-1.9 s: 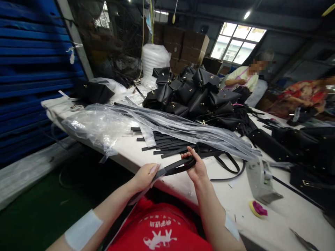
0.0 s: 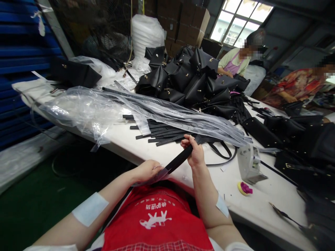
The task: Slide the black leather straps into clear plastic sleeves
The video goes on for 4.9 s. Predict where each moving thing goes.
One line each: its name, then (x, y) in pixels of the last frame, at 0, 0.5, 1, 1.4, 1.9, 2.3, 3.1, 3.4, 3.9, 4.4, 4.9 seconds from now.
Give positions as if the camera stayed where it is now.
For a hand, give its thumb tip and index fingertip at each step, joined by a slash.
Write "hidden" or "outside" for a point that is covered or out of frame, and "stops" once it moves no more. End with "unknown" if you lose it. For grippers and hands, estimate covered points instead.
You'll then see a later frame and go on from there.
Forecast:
pair of black leather straps: (177, 161) (179, 160) (182, 156) (179, 152) (180, 163) (181, 161) (182, 159) (184, 160) (181, 157) (181, 151) (181, 151)
pair of clear plastic sleeves: (159, 176) (161, 173) (165, 168) (168, 162) (166, 174) (167, 170) (169, 172) (171, 175) (166, 168) stops
left hand: (164, 167)/(157, 177) (167, 165)/(166, 172) (168, 160)/(162, 168) (170, 154)/(168, 162) (172, 166)/(168, 174) (169, 161)/(165, 170) (171, 165)/(166, 173) (177, 168)/(173, 177) (167, 161)/(162, 171) (168, 157)/(164, 168) (171, 155)/(167, 167)
right hand: (190, 137)/(186, 136) (194, 135)/(188, 136) (200, 135)/(193, 134) (176, 147)/(169, 148) (179, 157)/(174, 156) (180, 157)/(175, 159) (193, 147)/(185, 144) (196, 140)/(192, 142) (186, 142)/(183, 148) (180, 143)/(176, 146) (179, 143)/(175, 145)

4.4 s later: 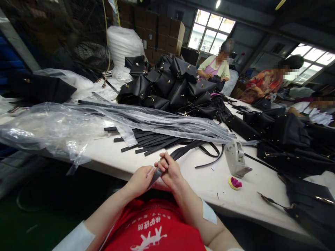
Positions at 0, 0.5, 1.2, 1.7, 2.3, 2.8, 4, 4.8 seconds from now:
pair of black leather straps: (169, 159) (169, 159) (169, 162) (188, 106) (216, 49) (222, 60) (173, 152) (177, 151)
pair of clear plastic sleeves: (155, 177) (155, 177) (158, 173) (156, 145) (164, 128) (168, 129) (177, 148) (179, 149)
left hand: (156, 167)/(153, 179) (159, 165)/(156, 178) (159, 163)/(156, 177) (172, 114)/(170, 133) (203, 57)/(191, 97) (228, 31)/(210, 79) (231, 56)/(223, 81) (166, 93)/(168, 108)
right hand: (167, 150)/(163, 155) (166, 151)/(162, 153) (179, 140)/(176, 142) (226, 41)/(222, 44) unknown

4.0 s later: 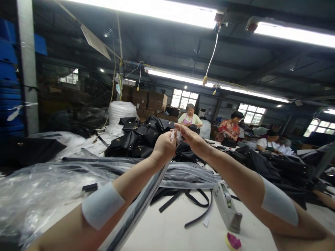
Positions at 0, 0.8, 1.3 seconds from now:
pair of black leather straps: (149, 192) (156, 195) (149, 209)
pair of clear plastic sleeves: (152, 188) (157, 193) (148, 211)
left hand: (177, 132)/(176, 143) (147, 151)/(149, 160) (110, 155)/(115, 161)
right hand: (180, 126)/(173, 126) (161, 179)/(156, 181) (158, 194)/(162, 206)

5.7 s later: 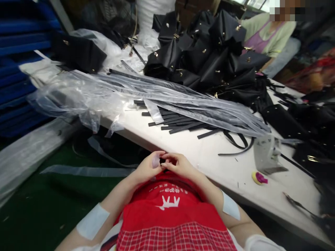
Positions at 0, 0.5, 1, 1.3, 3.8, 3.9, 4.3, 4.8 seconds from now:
pair of clear plastic sleeves: (156, 162) (176, 159) (185, 154) (184, 150) (195, 148) (191, 146) hidden hidden
left hand: (167, 165)/(166, 154) (181, 157)/(182, 163) (187, 164)/(183, 166) (187, 160)/(183, 162) (197, 152)/(192, 154) (193, 150)/(190, 155) unknown
right hand: (163, 165)/(161, 159) (183, 155)/(180, 159) (201, 146)/(190, 145) (192, 148)/(189, 151) (253, 163)/(255, 159) (231, 155)/(229, 149) unknown

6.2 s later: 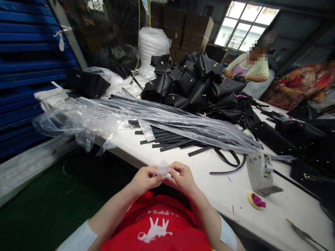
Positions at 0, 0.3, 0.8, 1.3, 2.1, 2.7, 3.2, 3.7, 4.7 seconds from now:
pair of clear plastic sleeves: (163, 169) (166, 174) (166, 176) (160, 173) (151, 170) (151, 168) (149, 169) (143, 165) (138, 179)
pair of black leather straps: hidden hidden hidden hidden (185, 143) (186, 152) (189, 160) (177, 175) (183, 162)
left hand: (167, 178)/(164, 183) (169, 187)/(161, 197) (169, 186)/(161, 197) (164, 186)/(163, 188) (154, 177)/(154, 185) (155, 177)/(154, 184) (153, 176)/(153, 182) (144, 175)/(148, 180) (139, 184)/(144, 189)
right hand: (168, 169)/(166, 174) (168, 167)/(168, 170) (170, 169)/(173, 170) (161, 179)/(163, 183) (189, 136)/(188, 141) (194, 144)/(194, 147) (199, 145)/(193, 151) (169, 176)/(161, 178) (194, 155)/(186, 157)

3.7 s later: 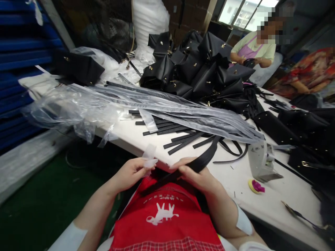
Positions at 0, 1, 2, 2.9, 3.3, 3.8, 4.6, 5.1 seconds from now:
pair of clear plastic sleeves: (150, 158) (146, 172) (157, 171) (165, 178) (169, 172) (170, 169) (180, 171) hidden
pair of black leather straps: (188, 168) (192, 154) (183, 154) (196, 157) (195, 156) (193, 156) (198, 152) (209, 156)
left hand: (152, 168)/(156, 171) (149, 177)/(153, 181) (162, 171)/(161, 179) (174, 174)/(169, 177) (177, 172)/(171, 181) (174, 171)/(170, 181) (186, 163)/(180, 177) unknown
right hand: (181, 170)/(172, 171) (204, 147)/(195, 149) (171, 155)/(164, 157) (179, 164)/(182, 163) (176, 168)/(178, 168) (187, 157)/(188, 171) (202, 140)/(195, 145) (223, 134)/(219, 142)

